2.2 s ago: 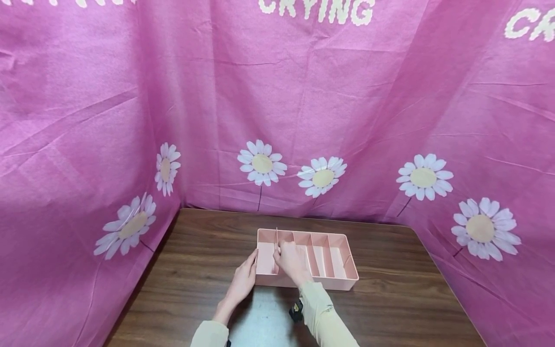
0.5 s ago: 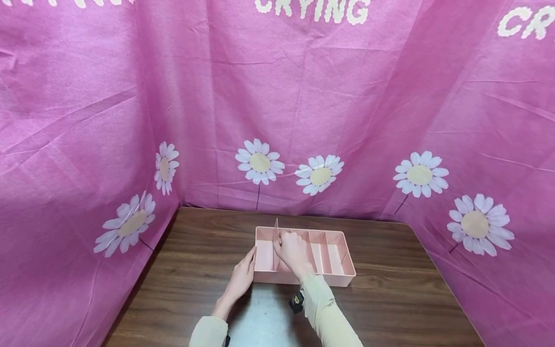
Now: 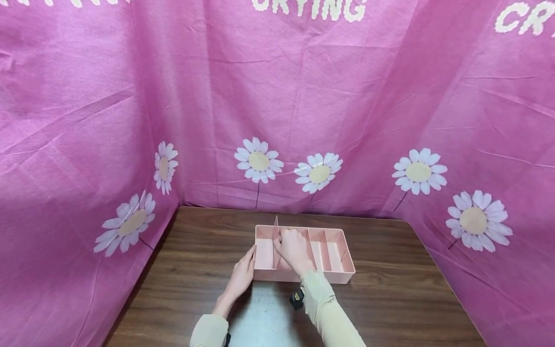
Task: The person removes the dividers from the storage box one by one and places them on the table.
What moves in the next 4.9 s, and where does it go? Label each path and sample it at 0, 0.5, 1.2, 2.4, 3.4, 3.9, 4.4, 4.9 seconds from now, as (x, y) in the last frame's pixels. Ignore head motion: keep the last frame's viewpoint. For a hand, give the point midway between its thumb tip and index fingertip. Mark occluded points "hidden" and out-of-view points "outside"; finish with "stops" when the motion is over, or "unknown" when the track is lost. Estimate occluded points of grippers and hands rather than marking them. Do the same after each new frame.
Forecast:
pink plastic divider: (276, 240) (277, 240) (280, 240) (358, 245) (375, 266) (375, 269) (375, 264) (375, 264)
right hand: (284, 243) (286, 242) (291, 237) (375, 244) (397, 268) (396, 272) (393, 275) (386, 279)

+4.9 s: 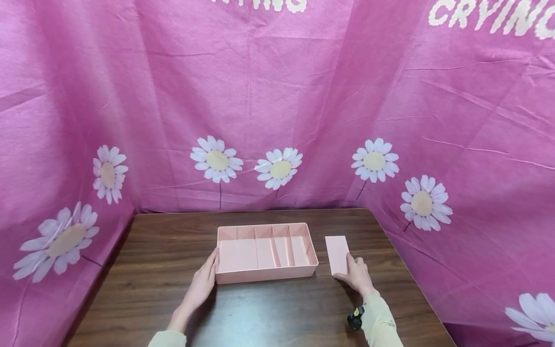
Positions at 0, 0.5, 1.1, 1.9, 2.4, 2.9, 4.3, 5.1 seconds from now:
right hand: (348, 268) (348, 268) (348, 268) (346, 269) (347, 269) (345, 257) (287, 234) (263, 241)

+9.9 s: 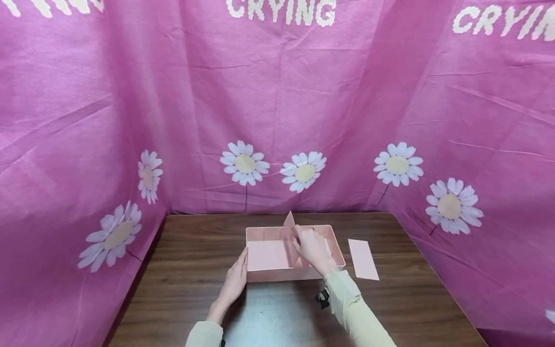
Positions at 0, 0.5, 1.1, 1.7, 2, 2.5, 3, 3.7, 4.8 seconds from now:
pink plastic divider: (290, 240) (308, 240) (346, 247) (387, 261) (397, 268) (405, 271) (408, 271) (405, 269) hidden
right hand: (301, 239) (316, 239) (356, 246) (398, 261) (411, 267) (421, 270) (421, 275) (419, 280) unknown

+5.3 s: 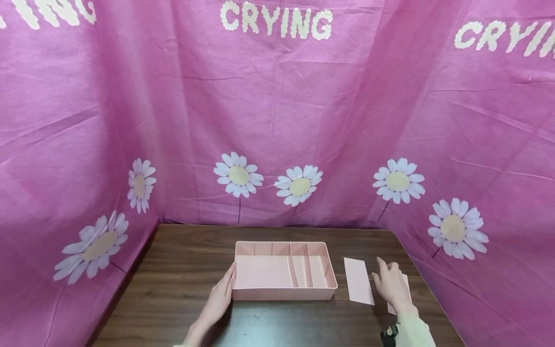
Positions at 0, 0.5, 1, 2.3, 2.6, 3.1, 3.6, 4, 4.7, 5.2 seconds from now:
right hand: (385, 269) (328, 252) (296, 265) (296, 265) (295, 263) (296, 263) (296, 260) stops

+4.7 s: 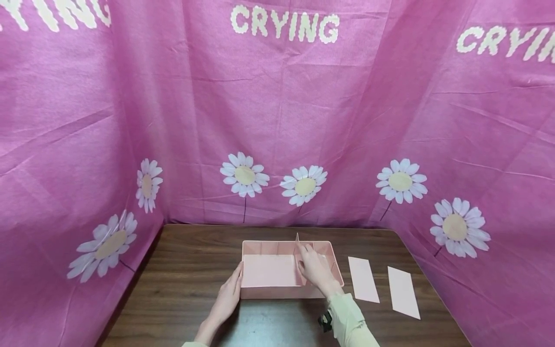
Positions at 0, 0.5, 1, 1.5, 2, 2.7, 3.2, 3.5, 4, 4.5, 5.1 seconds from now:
pink plastic divider: (299, 258) (300, 258) (300, 258) (300, 257) (301, 256) (302, 254) (319, 258) (334, 267) (358, 289) (378, 326) (373, 343)
right hand: (304, 255) (304, 254) (304, 254) (306, 253) (306, 252) (309, 246) (330, 251) (346, 261) (372, 283) (394, 321) (390, 339)

